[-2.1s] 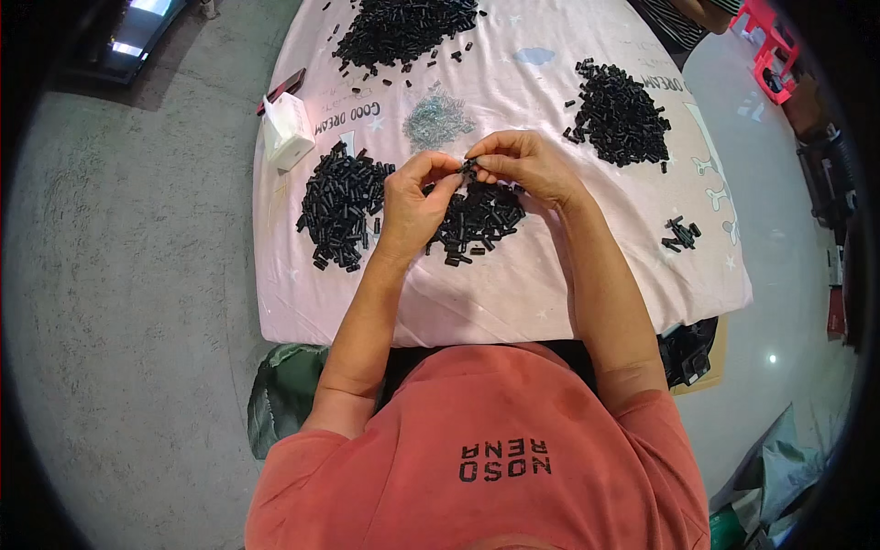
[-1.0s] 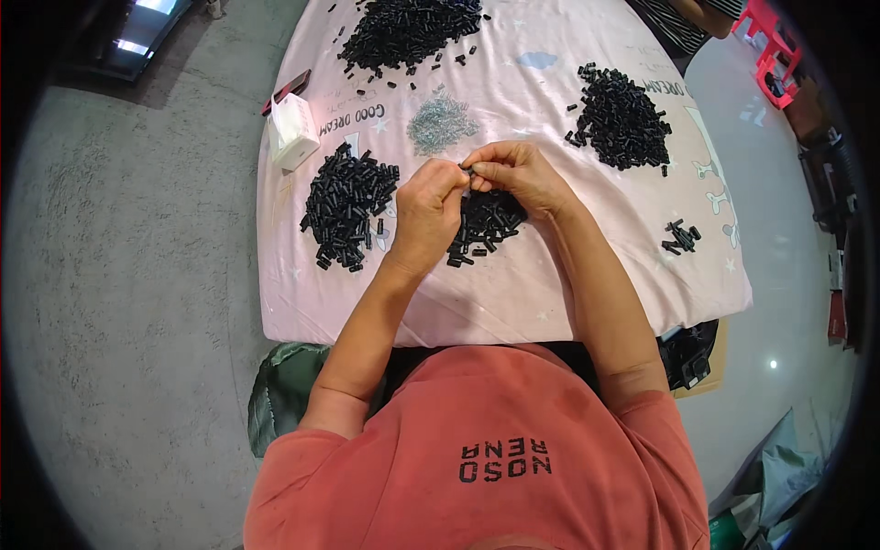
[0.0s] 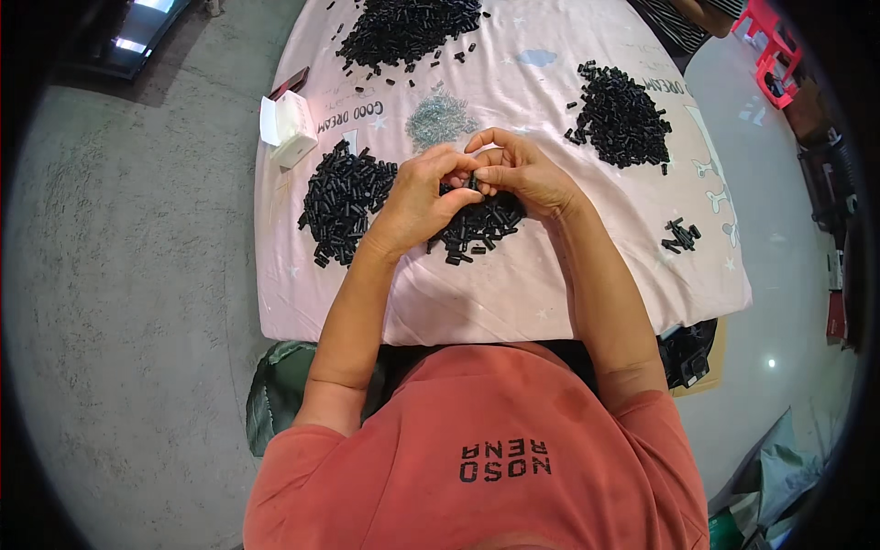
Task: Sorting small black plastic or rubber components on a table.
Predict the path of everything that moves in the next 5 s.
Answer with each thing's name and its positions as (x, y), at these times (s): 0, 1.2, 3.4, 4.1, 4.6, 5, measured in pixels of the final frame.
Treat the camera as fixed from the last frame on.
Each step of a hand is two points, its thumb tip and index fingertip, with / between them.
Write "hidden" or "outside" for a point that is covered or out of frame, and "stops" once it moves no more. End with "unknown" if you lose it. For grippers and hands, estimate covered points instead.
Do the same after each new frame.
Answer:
pile of black plastic components: (478, 220) (478, 220) (468, 204) (478, 202) (473, 202) (486, 198)
left hand: (474, 195)/(476, 171) (349, 187)/(343, 176) (521, 207)/(498, 151) (452, 221)/(438, 175) (516, 248)/(508, 188) (481, 196)/(465, 153)
right hand: (477, 174)/(469, 154) (486, 150)/(480, 138) (512, 112)/(495, 116) (537, 102)/(497, 109) stops

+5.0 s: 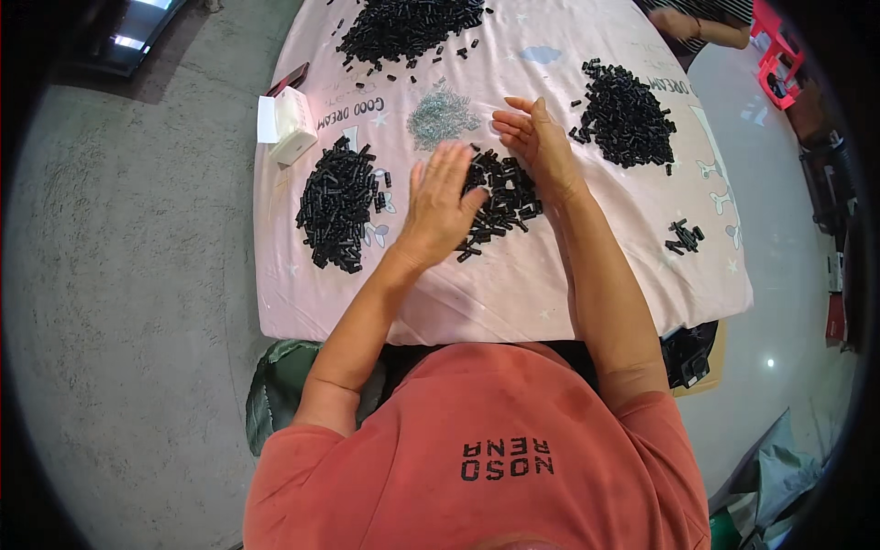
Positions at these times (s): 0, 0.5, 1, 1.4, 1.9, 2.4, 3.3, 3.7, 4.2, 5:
small black plastic clip: hidden hidden hidden (476, 146) (481, 138) (494, 123) (495, 126) (493, 131) (490, 134) (487, 140)
left hand: (483, 194)/(467, 150) (473, 162)/(475, 155) (475, 166)/(475, 155) (478, 153)/(472, 147) (473, 137)/(479, 141) (441, 144)/(443, 141) (446, 141)/(447, 140) (447, 145)/(447, 142) (470, 140)/(467, 134) (480, 141)/(476, 136)
right hand: (539, 96)/(505, 104) (518, 120)/(512, 116) (505, 131)/(500, 128) (487, 149)/(484, 149) (482, 149)/(486, 136) (493, 130)/(492, 128) (496, 130)/(492, 126) (496, 133)/(490, 130) (495, 132)/(487, 128) (492, 136)/(482, 132)

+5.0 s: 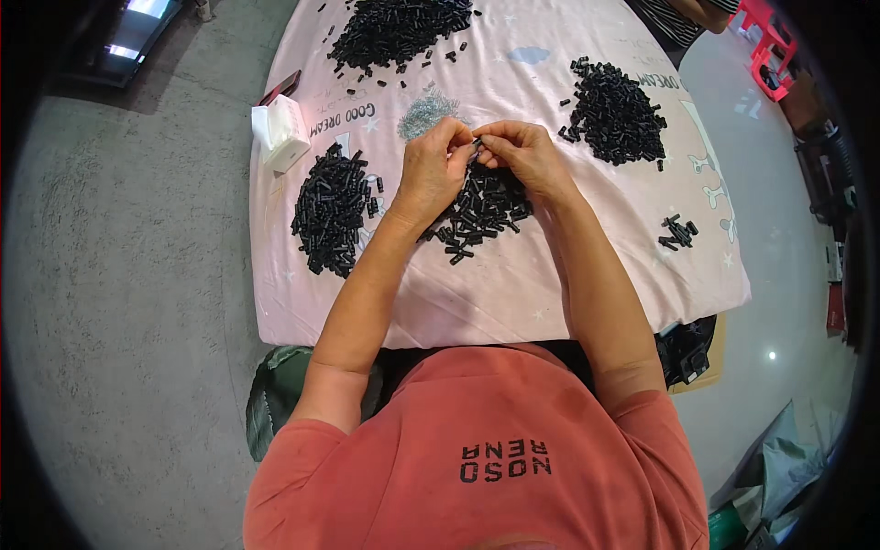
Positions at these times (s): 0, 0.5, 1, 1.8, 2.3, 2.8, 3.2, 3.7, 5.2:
left hand: (469, 144)/(466, 138) (453, 147)/(455, 145) (460, 146)/(461, 139) (468, 145)/(468, 141) (467, 150)/(466, 147) (471, 151)/(470, 144) (476, 170)/(479, 144) (481, 167)/(480, 148) (442, 187)/(445, 172)
right hand: (482, 138)/(472, 135) (493, 128)/(486, 125) (491, 130)/(484, 127) (485, 136)/(476, 132) (480, 143)/(471, 138) (485, 140)/(474, 134) (482, 144)/(475, 132) (482, 150)/(477, 142) (502, 118)/(491, 112)

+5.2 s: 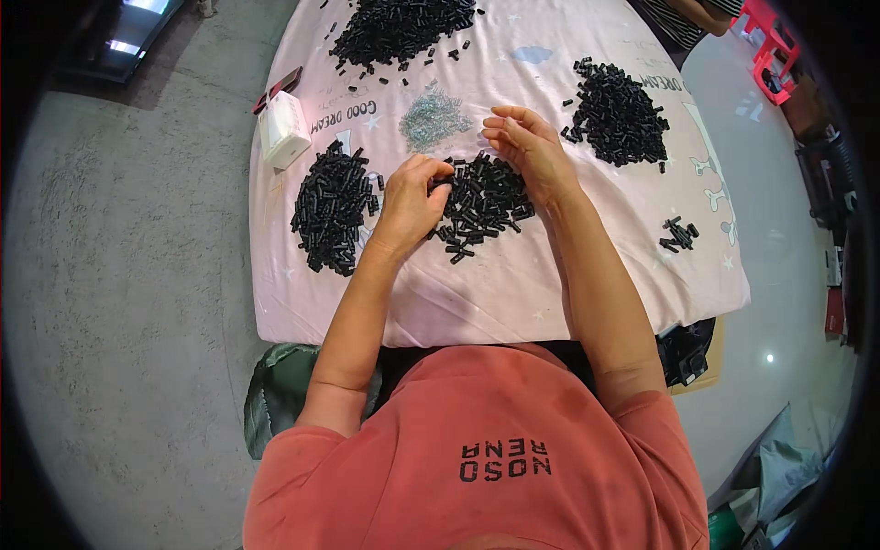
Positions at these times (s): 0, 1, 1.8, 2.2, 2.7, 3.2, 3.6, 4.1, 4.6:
small black plastic clip: hidden (457, 165) (463, 162) (464, 164) (464, 170) (470, 172) (472, 175) (466, 180) hidden
left hand: (443, 186)/(446, 171) (456, 171)/(453, 160) (460, 172)/(452, 161) (474, 183)/(472, 147) (470, 189)/(476, 157) (469, 187)/(476, 160) (472, 191)/(473, 160) (470, 189)/(470, 170) (344, 197)/(336, 183)
right hand: (505, 118)/(494, 111) (469, 163)/(467, 153) (474, 157)/(469, 146) (475, 159)/(464, 138) (476, 162)/(462, 139) (479, 165)/(461, 138) (479, 167)/(460, 139) (472, 174)/(455, 150) (499, 125)/(493, 120)

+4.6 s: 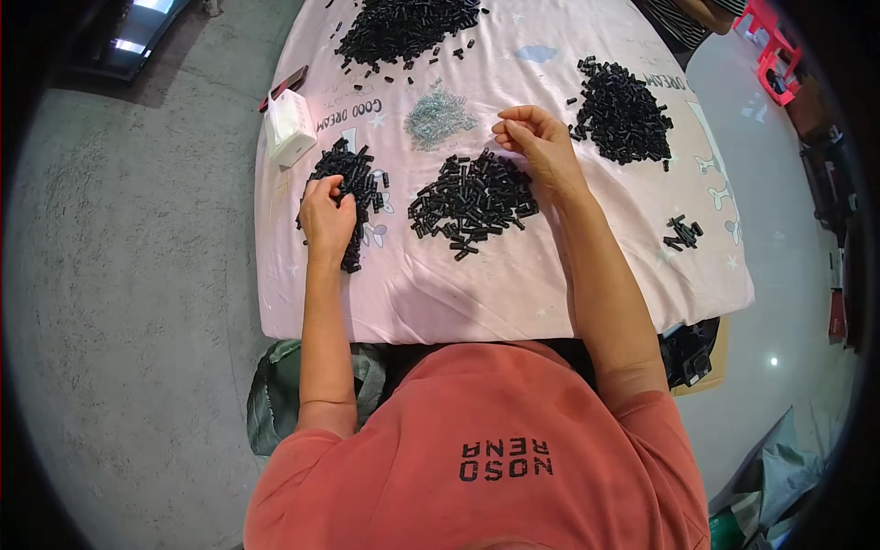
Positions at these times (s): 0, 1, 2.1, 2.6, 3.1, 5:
pile of black plastic components: (476, 201) (488, 199) stops
left hand: (350, 194)/(341, 179) (453, 178)/(462, 166) (558, 498)/outside (290, 531)/outside (479, 258)/(486, 260) (442, 143)/(445, 139)
right hand: (504, 123)/(498, 118) (501, 121)/(488, 116) (505, 122)/(495, 118) (501, 123)/(492, 119) (504, 123)/(492, 119) (485, 139)/(479, 135)

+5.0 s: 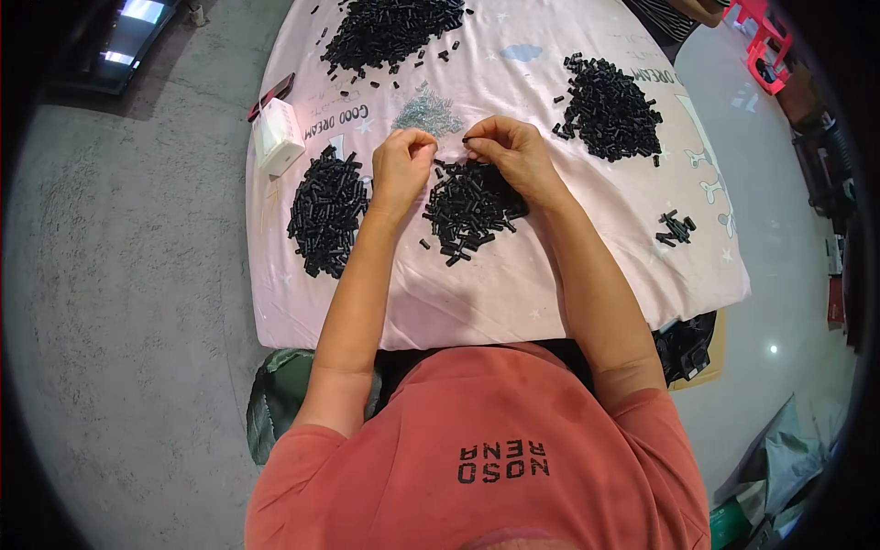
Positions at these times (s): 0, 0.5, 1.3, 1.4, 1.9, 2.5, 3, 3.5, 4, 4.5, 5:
left hand: (429, 146)/(432, 143) (438, 149)/(433, 146) (428, 176)/(433, 173) (432, 185)/(437, 181) (451, 199)/(451, 188) (462, 202)/(459, 189) (453, 193)/(455, 186) (477, 177)/(477, 166) (459, 170)/(456, 160) (433, 153)/(431, 144) (422, 168)/(423, 165)
right hand: (471, 141)/(465, 138) (475, 138)/(466, 134) (483, 134)/(478, 132) (483, 133)/(477, 132) (482, 134)/(477, 133) (479, 138)/(475, 138) (479, 144)/(474, 141) (488, 146)/(484, 141) (479, 147)/(475, 143) (472, 145)/(467, 141) (488, 125)/(492, 124)

